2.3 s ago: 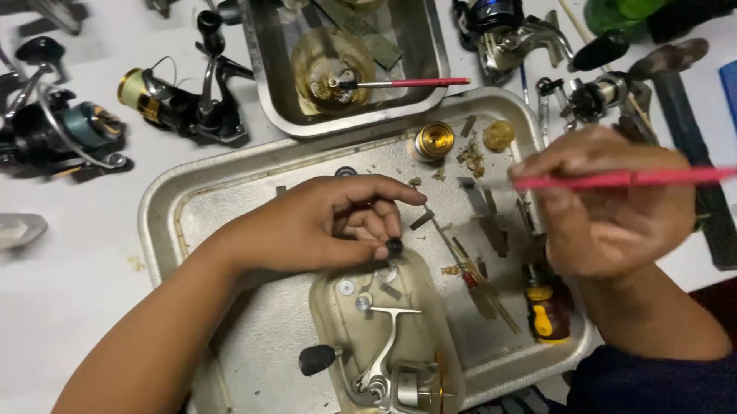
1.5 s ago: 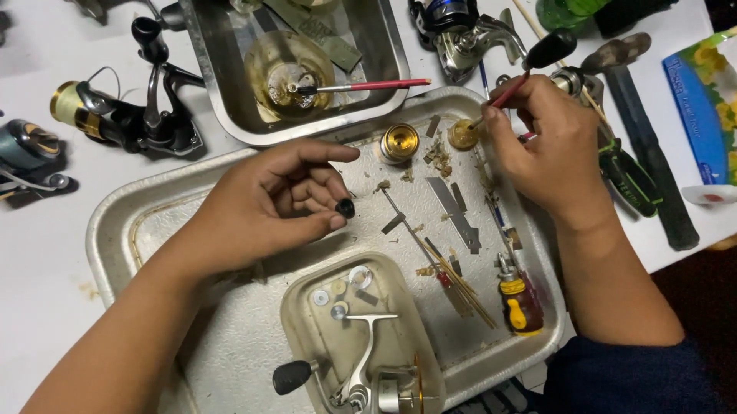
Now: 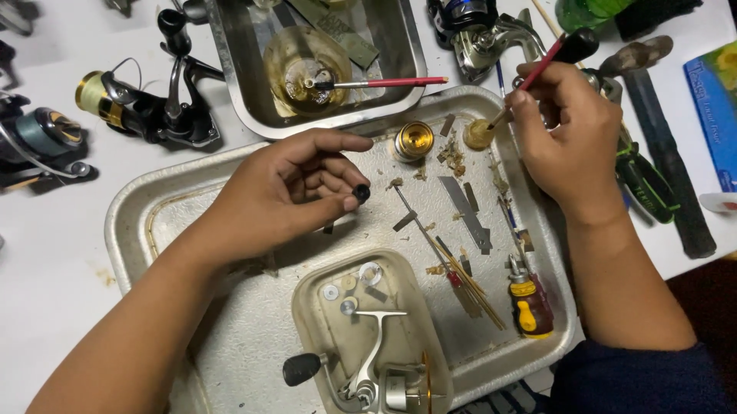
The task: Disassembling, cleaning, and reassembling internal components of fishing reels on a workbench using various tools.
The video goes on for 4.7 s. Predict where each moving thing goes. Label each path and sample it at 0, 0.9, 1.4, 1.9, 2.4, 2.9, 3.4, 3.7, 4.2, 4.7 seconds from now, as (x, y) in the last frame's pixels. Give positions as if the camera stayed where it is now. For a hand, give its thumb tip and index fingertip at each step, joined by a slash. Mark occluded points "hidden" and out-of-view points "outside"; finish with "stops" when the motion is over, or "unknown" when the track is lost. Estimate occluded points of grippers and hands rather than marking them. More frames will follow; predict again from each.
red-handled grease brush: (529, 80) (453, 167) (434, 185) (445, 186) (434, 205) (422, 237) (424, 200) (431, 164) (442, 166) (435, 212)
left hand: (348, 209)/(365, 147) (354, 209)/(373, 150) (357, 213)/(374, 148) (354, 209)/(373, 150) (355, 209)/(373, 154) (360, 218)/(371, 152) (357, 218)/(370, 151) (356, 219)/(370, 157) (356, 207)/(369, 148) (353, 188)/(370, 149)
right hand: (520, 94)/(522, 83) (426, 189)/(432, 166) (408, 199)/(415, 178) (420, 199)/(426, 181) (407, 215)/(405, 202) (396, 231)/(396, 220) (397, 209)/(403, 191) (412, 184)/(413, 162) (422, 183)/(419, 160) (407, 209)/(409, 202)

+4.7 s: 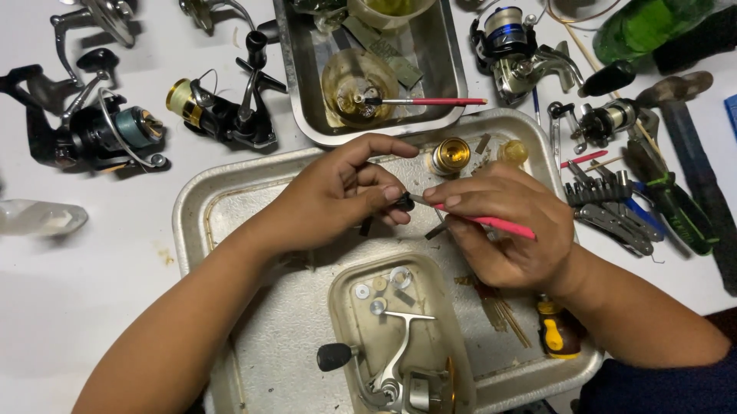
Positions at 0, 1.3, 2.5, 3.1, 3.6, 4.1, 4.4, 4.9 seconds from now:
red-handled grease brush: (474, 217) (486, 212) hidden (554, 214) (518, 227) stops
small black cylindrical bushing: (404, 202) (407, 199) (403, 190) (374, 148) (369, 147) (371, 150) (366, 147) (364, 144)
left hand: (399, 191)/(415, 158) (401, 215)/(413, 148) (393, 199)/(407, 141) (370, 160)/(367, 108) (365, 164)/(363, 104) (367, 167)/(367, 107) (366, 165)/(362, 104) (364, 162)/(362, 104)
right hand: (448, 213)/(452, 205) (453, 209)/(465, 199) (611, 191)/(626, 186) (552, 204)/(539, 208) (544, 202)/(527, 206) (549, 208)/(530, 194) (497, 256)/(467, 271) (411, 134)/(388, 119)

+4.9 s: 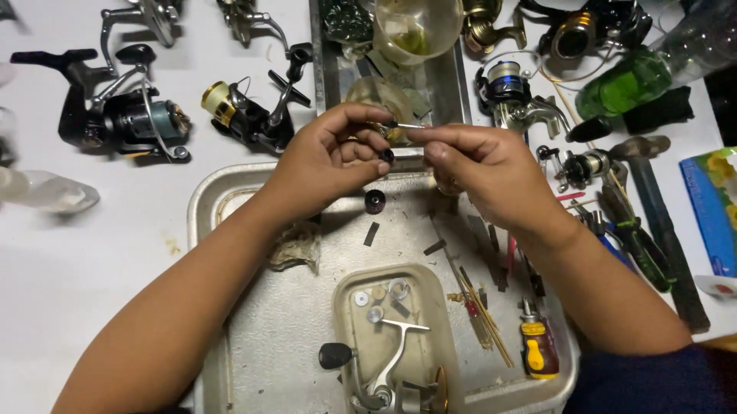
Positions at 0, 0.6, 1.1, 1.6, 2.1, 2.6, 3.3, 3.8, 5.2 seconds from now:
small black cylindrical bushing: (387, 155) (390, 161) (396, 171) (402, 180) (403, 180) (402, 179) (401, 180) (402, 181) (396, 176)
left hand: (386, 170)/(389, 120) (386, 177)/(392, 122) (393, 181)/(398, 128) (396, 188)/(405, 132) stops
right hand: (431, 151)/(411, 136) (437, 151)/(433, 135) (416, 170)/(415, 158) (408, 188)/(406, 168) (408, 190)/(408, 169) (433, 173)/(426, 167) (421, 179)/(419, 175) (420, 175)/(416, 178) (443, 163)/(445, 147)

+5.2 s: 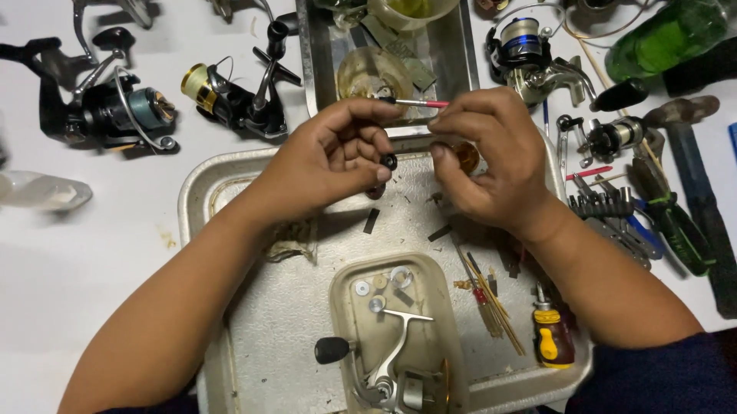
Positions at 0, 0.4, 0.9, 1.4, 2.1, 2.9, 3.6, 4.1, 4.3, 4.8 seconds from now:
red-handled grease brush: hidden hidden (529, 217) (529, 217) (584, 163) (577, 157) (621, 150) (465, 172) (456, 172) (437, 196)
small black cylindrical bushing: (389, 162) (350, 123) (350, 145) (363, 161) (367, 166) (365, 167) (370, 168) (373, 173) stops
left hand: (385, 178)/(398, 115) (350, 142)/(342, 81) (339, 148)/(357, 134) (355, 170)/(368, 153) (358, 175)/(371, 158) (358, 177)/(369, 158) (361, 178)/(373, 159) stops
right hand: (441, 145)/(443, 127) (433, 137)/(433, 113) (568, 140)/(573, 144) (546, 220)/(520, 202) (563, 167)/(564, 157) (555, 160)/(560, 158) (591, 152)/(598, 140) (425, 176)/(430, 170) (418, 175)/(424, 169) (404, 191)/(405, 184)

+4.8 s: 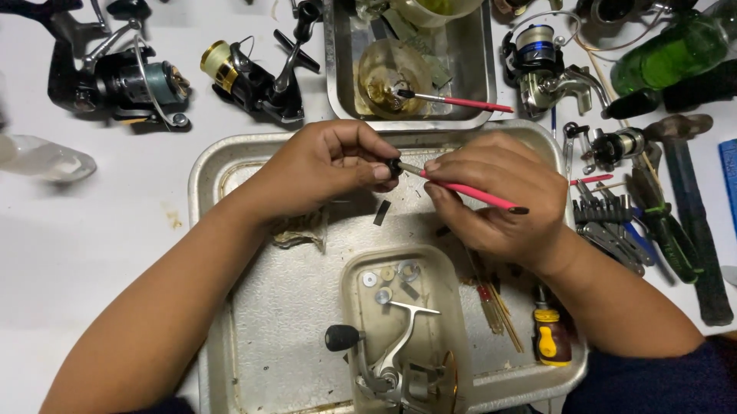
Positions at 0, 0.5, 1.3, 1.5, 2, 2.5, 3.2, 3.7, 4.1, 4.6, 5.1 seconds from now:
red-handled grease brush: (463, 189) (478, 169) (469, 183) (474, 188) (466, 200) (473, 183) (475, 192) (469, 196) (466, 197) (549, 190) (719, 192)
right hand: (430, 182)/(431, 175) (443, 170)/(445, 167) (432, 180)/(435, 170) (442, 182)/(442, 173) (433, 195)/(431, 189) (439, 176)/(441, 170) (441, 186)/(442, 182) (439, 190)/(439, 188) (445, 190)/(444, 186) (514, 177)/(518, 168) (646, 173)/(639, 156)

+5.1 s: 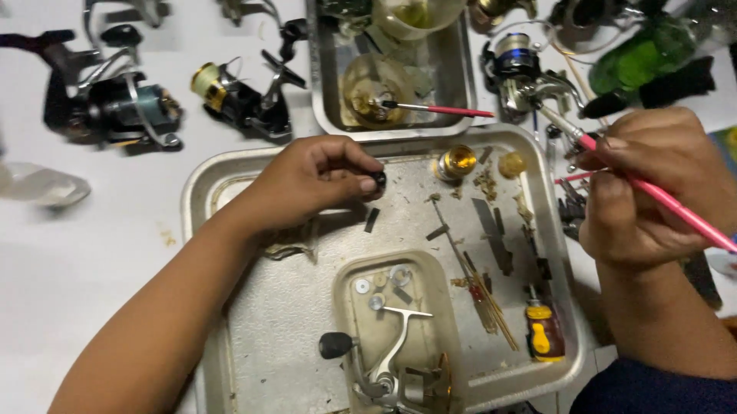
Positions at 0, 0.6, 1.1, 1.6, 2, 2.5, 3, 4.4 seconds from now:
red-handled grease brush: (639, 182) (597, 215) (573, 200) (546, 245) stops
small black cylindrical bushing: (378, 179) (362, 170) (364, 172) (357, 142) (379, 144) (362, 149) (397, 154) (413, 175)
round dark reel knob cap: hidden (372, 189) (372, 189) (372, 189) (372, 189) (372, 189) (372, 189) (395, 174)
left hand: (372, 188)/(378, 171) (353, 180)/(358, 163) (353, 182)/(358, 166) (350, 154)/(354, 137) (372, 156)/(377, 138) (354, 160)/(361, 135) (381, 167)/(384, 118) (396, 196)/(406, 147)
right hand: (610, 168)/(604, 152) (546, 214)/(533, 203) (538, 201)/(525, 200) (545, 196)/(547, 199) (485, 182)/(483, 162) (385, 172)/(380, 135) (399, 169)/(391, 144) (411, 188)/(427, 170)

